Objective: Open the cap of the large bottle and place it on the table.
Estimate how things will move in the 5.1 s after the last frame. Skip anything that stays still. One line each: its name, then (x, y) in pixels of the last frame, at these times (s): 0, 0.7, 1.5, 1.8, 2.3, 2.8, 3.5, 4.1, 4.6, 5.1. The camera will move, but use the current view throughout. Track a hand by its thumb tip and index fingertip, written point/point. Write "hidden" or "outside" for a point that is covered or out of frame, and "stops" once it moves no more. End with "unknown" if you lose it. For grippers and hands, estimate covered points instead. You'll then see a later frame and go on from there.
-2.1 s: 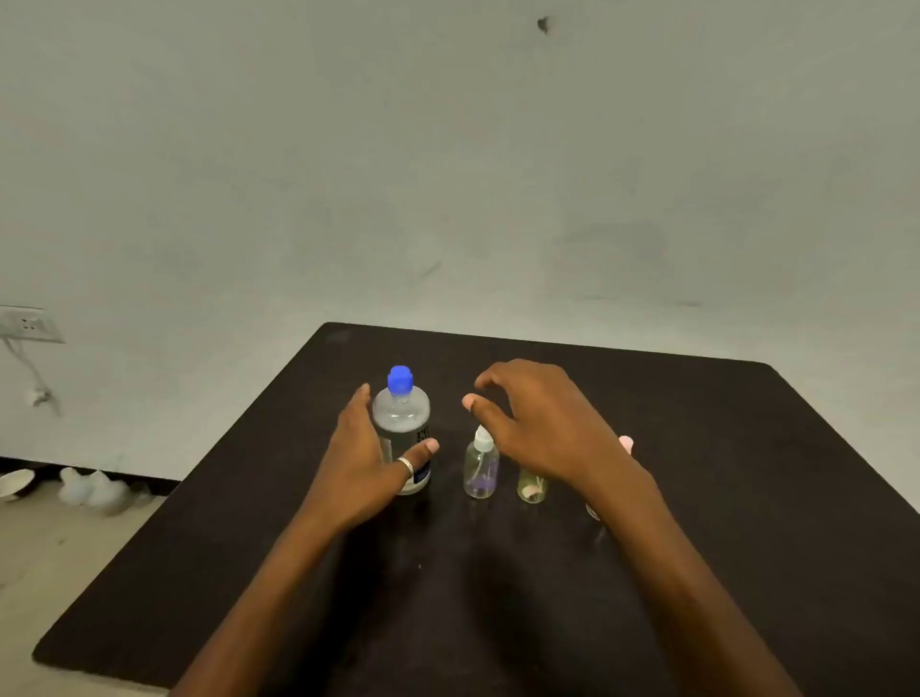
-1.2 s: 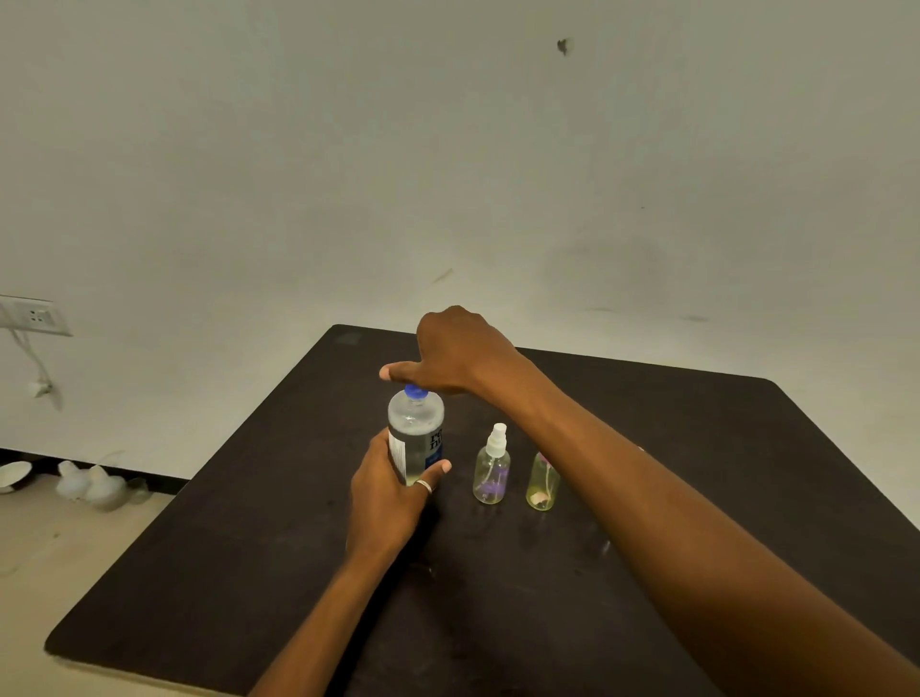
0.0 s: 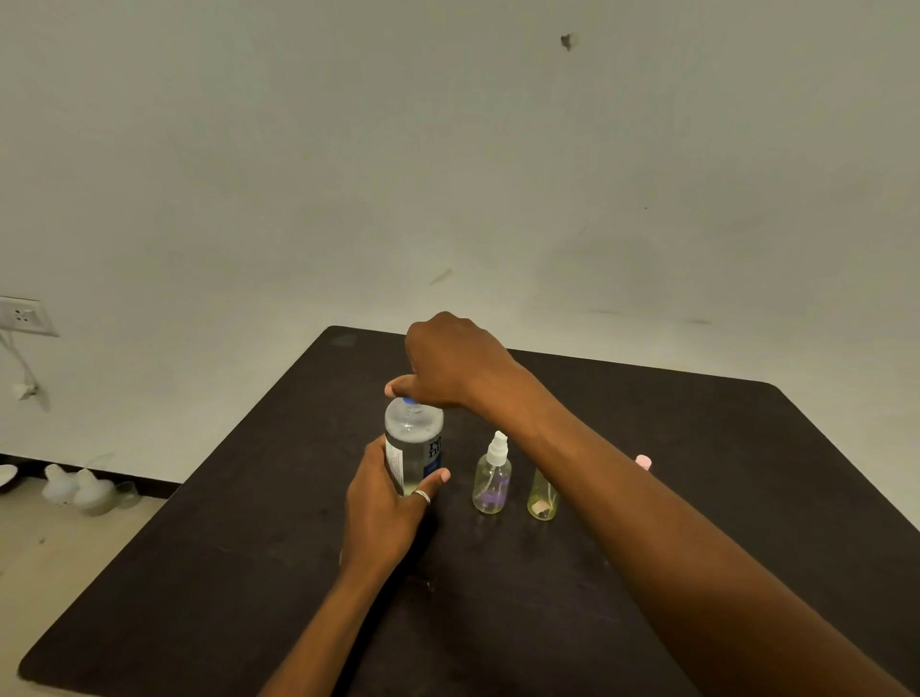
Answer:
blue bottle cap: (411, 398) (411, 399) (409, 398) (410, 384) (410, 385) (410, 387) (411, 381) (414, 388) (434, 394) (441, 412)
right hand: (389, 385)/(431, 377) (384, 379)/(432, 371) (387, 375)/(422, 370) (413, 389)/(409, 388) (385, 378)/(429, 376) (398, 400)/(382, 376) (401, 390)/(403, 379) (421, 393)/(404, 386) (447, 398)/(440, 393) (448, 428)/(444, 420)

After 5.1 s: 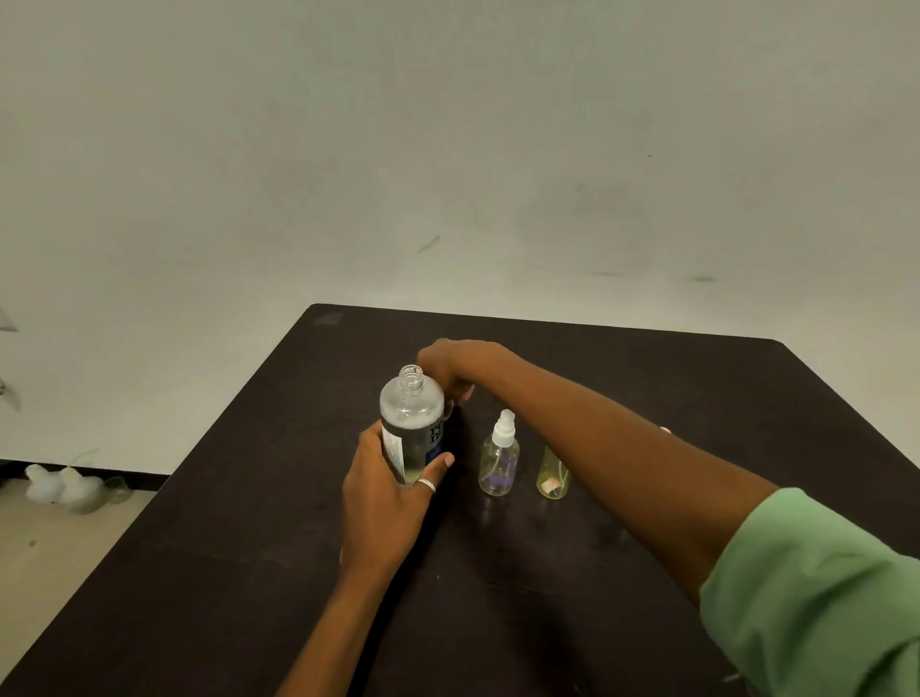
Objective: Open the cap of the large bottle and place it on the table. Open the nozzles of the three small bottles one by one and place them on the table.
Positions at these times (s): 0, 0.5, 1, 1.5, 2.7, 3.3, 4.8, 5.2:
blue bottle cap: (440, 392) (448, 409) stops
white spray nozzle: (505, 427) (505, 427) (505, 427) hidden hidden hidden hidden (527, 379)
left hand: (452, 459)/(400, 418) (451, 464)/(343, 422) (544, 485)/(477, 432) (529, 467)/(516, 451) (529, 466)/(512, 448) (528, 467)/(510, 450) (530, 468)/(513, 447) (532, 467)/(501, 436)
right hand: (449, 408)/(443, 399) (488, 371)/(482, 367) (489, 395)/(526, 405) (490, 414)/(513, 409) (495, 423)/(513, 416) (487, 422)/(510, 412) (502, 433)/(506, 418) (528, 338)/(511, 337)

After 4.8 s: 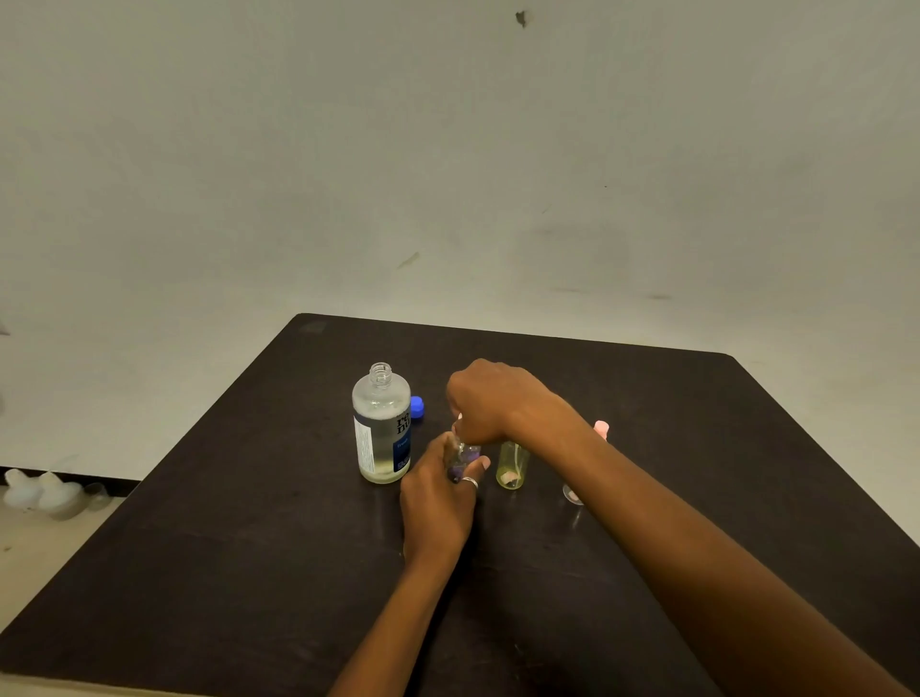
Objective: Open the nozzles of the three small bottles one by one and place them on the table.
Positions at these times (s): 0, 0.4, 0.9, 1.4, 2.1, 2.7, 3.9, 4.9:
white spray nozzle: hidden (468, 368) (474, 400) (458, 406) (434, 416) stops
left hand: (486, 458)/(471, 438) (488, 457)/(462, 430) (486, 456)/(464, 431) (486, 456)/(461, 425) (488, 456)/(461, 428) (497, 479)/(431, 435) (549, 469)/(537, 447) (551, 468)/(536, 447)
right hand: (460, 424)/(464, 412) (479, 339)/(467, 338) (469, 385)/(472, 382) (461, 407)/(465, 396) (463, 368)/(488, 364) (508, 431)/(517, 426) (517, 429)/(531, 432) (525, 443)/(519, 438)

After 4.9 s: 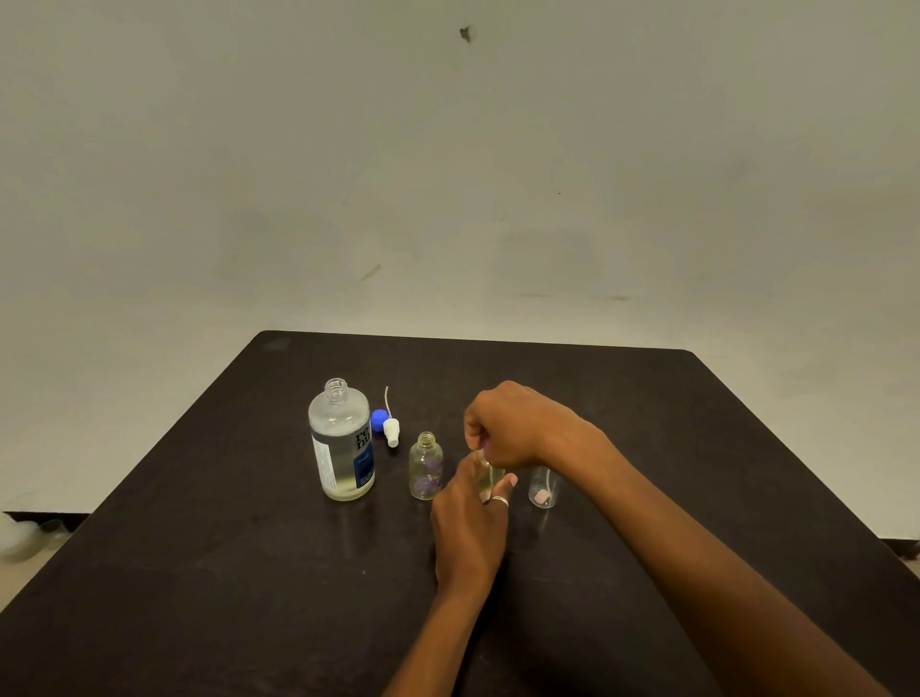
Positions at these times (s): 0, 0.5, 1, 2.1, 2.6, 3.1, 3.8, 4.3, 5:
purple spray nozzle: hidden hidden (493, 406) (466, 432) (426, 442) stops
left hand: (513, 474)/(498, 454) (509, 477)/(496, 454) (513, 473)/(494, 453) (510, 475)/(492, 452) (496, 470)/(473, 447) (528, 500)/(465, 456) (594, 490)/(564, 457) (581, 480)/(569, 468) (581, 481)/(569, 464)
right hand: (485, 451)/(479, 446) (471, 440)/(492, 434) (504, 381)/(503, 382) (459, 425)/(468, 422) (458, 387)/(483, 385) (535, 434)/(548, 425) (559, 446)/(562, 441) (549, 440)/(574, 447) (550, 454)/(559, 434)

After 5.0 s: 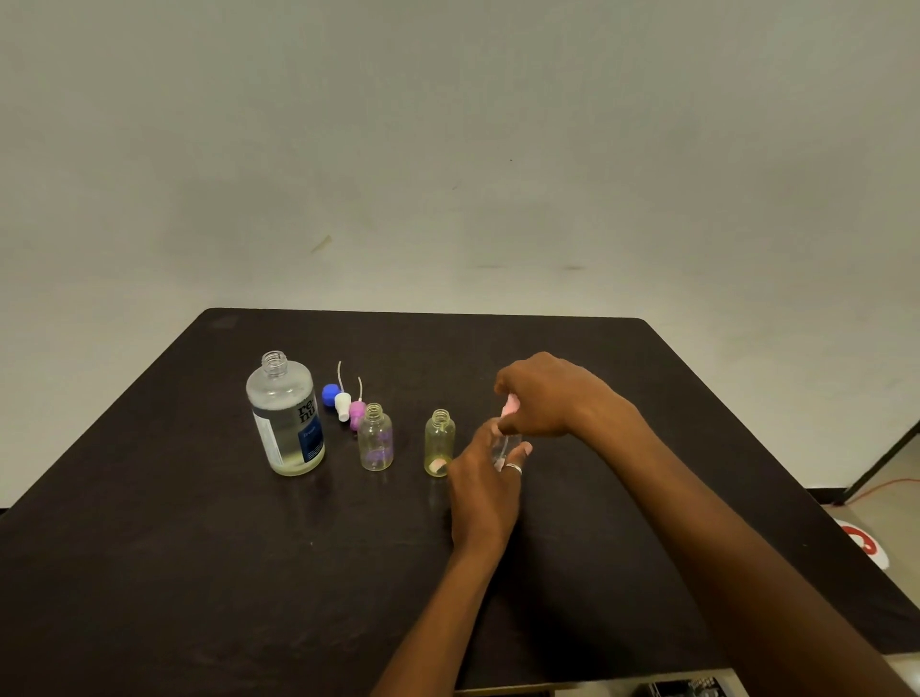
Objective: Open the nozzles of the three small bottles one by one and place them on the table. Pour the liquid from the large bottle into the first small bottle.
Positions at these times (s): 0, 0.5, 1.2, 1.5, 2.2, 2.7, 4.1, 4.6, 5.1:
pink spray nozzle: (510, 407) (508, 410) (507, 408) (504, 406) (461, 376) (455, 409) stops
left hand: (527, 444)/(515, 429) (527, 443)/(512, 421) (527, 445)/(515, 425) (527, 445)/(511, 419) (522, 446)/(502, 417) (503, 454)/(509, 445) (505, 489)/(469, 457) (359, 503)/(288, 480) (332, 497)/(241, 467)
right hand: (496, 419)/(506, 400) (509, 419)/(489, 409) (494, 416)/(502, 406) (500, 409)/(521, 409) (458, 372)/(465, 376) (447, 396)/(450, 395) (406, 345)/(448, 366) (288, 397)/(314, 376) (245, 426)/(321, 366)

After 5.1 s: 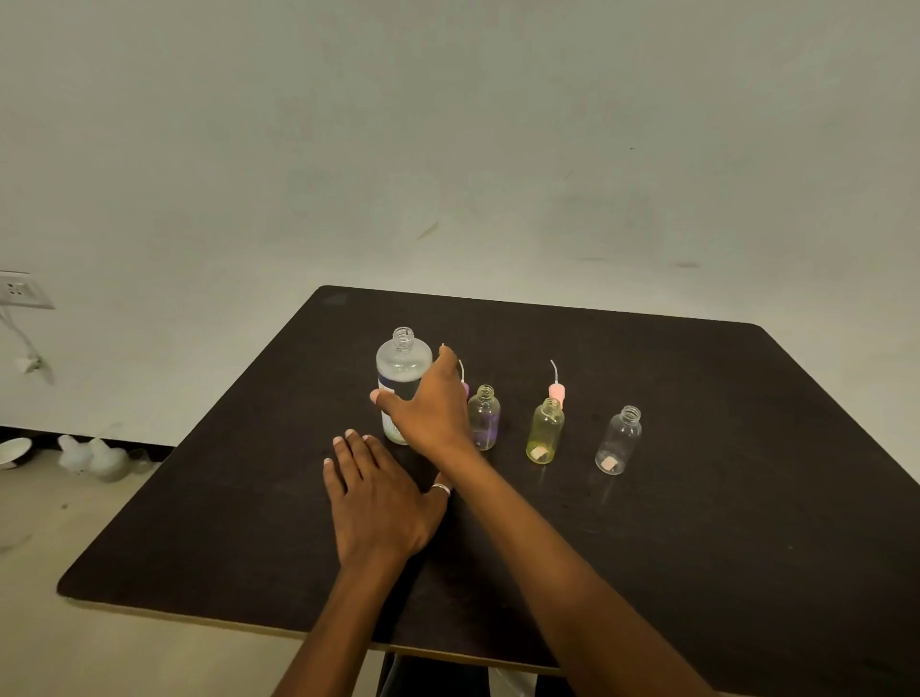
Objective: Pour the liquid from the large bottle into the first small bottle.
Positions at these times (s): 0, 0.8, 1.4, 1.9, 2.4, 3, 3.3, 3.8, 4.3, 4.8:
large clear bottle: (402, 382) (470, 333) (590, 391) (629, 445) (626, 489) (628, 471) (632, 465) stops
small bottle with purple label: (483, 420) (483, 420) (483, 417) (510, 431) (518, 468) (518, 449) (529, 455) (529, 458) stops
left hand: (444, 469)/(362, 431) (475, 460)/(409, 412) (504, 436)/(470, 392) (536, 461)/(513, 402) (552, 503)/(515, 420) (552, 492)/(517, 397) (562, 501)/(527, 403) (559, 503)/(527, 403) stops
right hand: (375, 393)/(439, 346) (427, 340)/(478, 306) (547, 396)/(593, 350) (590, 465)/(634, 389) (587, 510)/(631, 431) (591, 516)/(637, 422) (597, 515)/(638, 420) (597, 517)/(629, 413) (599, 510)/(632, 415) (614, 505)/(639, 409)

